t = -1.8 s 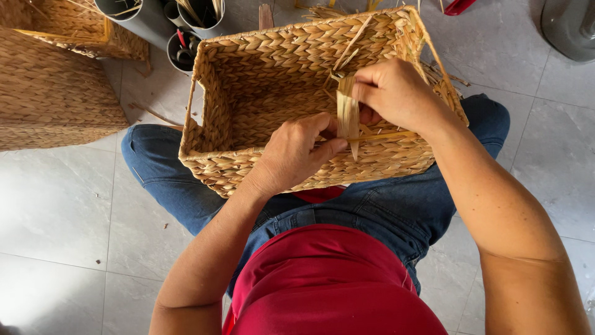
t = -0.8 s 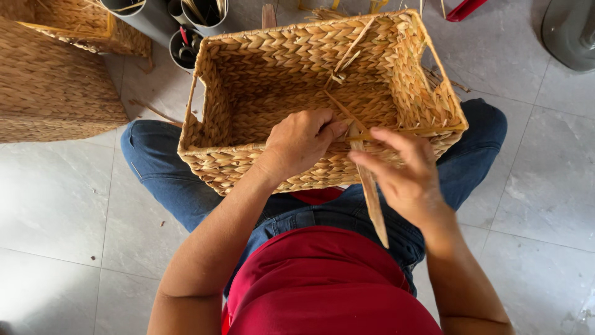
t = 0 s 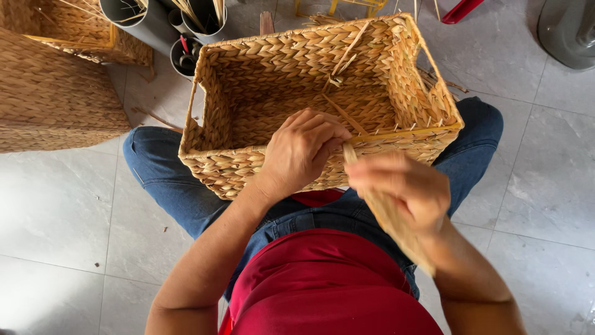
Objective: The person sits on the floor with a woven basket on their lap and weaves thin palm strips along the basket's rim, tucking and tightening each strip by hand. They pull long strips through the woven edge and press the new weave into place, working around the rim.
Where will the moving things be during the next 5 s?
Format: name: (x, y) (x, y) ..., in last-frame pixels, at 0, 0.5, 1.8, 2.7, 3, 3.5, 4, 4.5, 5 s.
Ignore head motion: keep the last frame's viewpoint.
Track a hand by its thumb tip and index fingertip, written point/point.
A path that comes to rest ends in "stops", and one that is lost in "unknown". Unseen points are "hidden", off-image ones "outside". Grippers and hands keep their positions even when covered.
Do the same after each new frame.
flat dried palm strip: (387, 209) (356, 77) (347, 115) (421, 183) (389, 213) (351, 64) (364, 101) (358, 118) (357, 112)
left hand: (341, 141)/(342, 135) (343, 147)/(334, 137) (345, 135)/(337, 132) (350, 158)/(355, 132) (351, 148)/(354, 134) (353, 124)/(347, 129) (361, 143)/(345, 135) (358, 147)/(344, 133) (347, 125)/(342, 128)
right hand: (356, 181)/(357, 172) (365, 51)/(357, 49) (353, 154)/(358, 149) (388, 175)/(382, 166) (357, 195)/(355, 177) (357, 35)/(352, 34) (374, 83)/(364, 77) (362, 113)/(352, 108) (367, 153)/(368, 143)

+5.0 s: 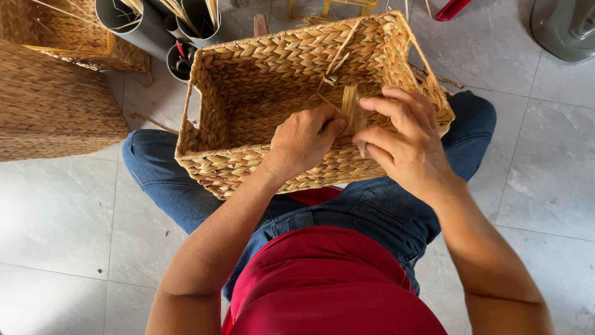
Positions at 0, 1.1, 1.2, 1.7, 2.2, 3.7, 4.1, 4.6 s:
flat dried palm strip: (351, 109) (393, 187) (388, 195) (355, 58) (360, 99) (359, 122) (379, 160) (402, 163)
left hand: (342, 122)/(338, 125) (344, 144)/(354, 125) (346, 141)/(356, 123) (355, 127)/(344, 126) (353, 137)/(343, 123) (356, 125)/(345, 126) (358, 125)/(345, 119) (356, 142)/(363, 123)
right hand: (364, 149)/(364, 139) (378, 182)/(376, 172) (370, 181)/(370, 170) (366, 45)/(351, 31) (366, 80)/(351, 79) (365, 150)/(368, 139) (396, 167)/(400, 150) (416, 164)/(410, 163)

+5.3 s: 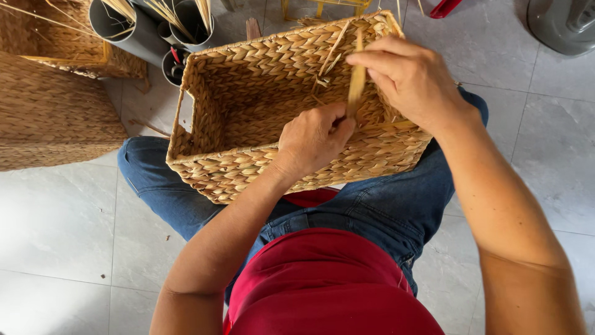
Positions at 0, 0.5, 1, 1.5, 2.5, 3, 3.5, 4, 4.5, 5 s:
flat dried palm strip: (357, 76) (361, 105) (357, 116) (368, 131) (362, 85) (363, 105) (359, 117) (359, 115) (364, 113) (363, 123)
left hand: (354, 124)/(353, 122) (362, 140)/(349, 131) (349, 129)/(340, 128) (349, 120)/(340, 125) (361, 126)/(348, 127) (361, 136)/(347, 125) (356, 137)/(343, 121) (357, 130)/(346, 121) (360, 120)/(349, 121) (358, 119)/(346, 124)
right hand: (360, 65)/(349, 60) (370, 97)/(361, 92) (370, 120)/(367, 113) (375, 146)/(384, 146) (371, 68)/(349, 54) (372, 96)/(358, 92) (361, 118)/(357, 109) (364, 122)/(357, 114) (383, 115)/(381, 104) (361, 137)/(372, 138)

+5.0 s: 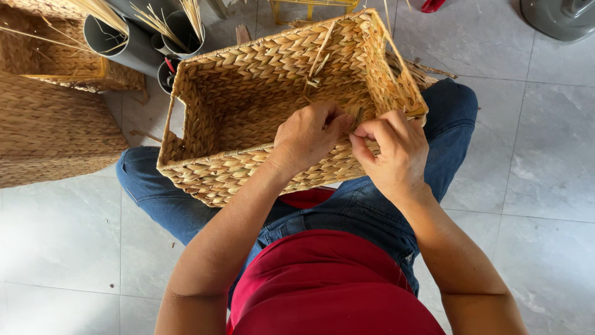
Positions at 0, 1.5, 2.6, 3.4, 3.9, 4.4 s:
flat dried palm strip: (355, 122) (353, 88) (357, 118) (361, 121) (381, 130) (373, 111)
left hand: (350, 118)/(339, 124) (355, 118)/(348, 122) (361, 136)/(349, 124) (351, 117)/(346, 125) (353, 131)/(349, 120) (363, 132)/(358, 123)
right hand: (354, 136)/(364, 136) (368, 86)/(342, 79) (367, 116)/(360, 111) (370, 138)/(371, 126) (392, 131)/(395, 127) (375, 100)/(381, 99)

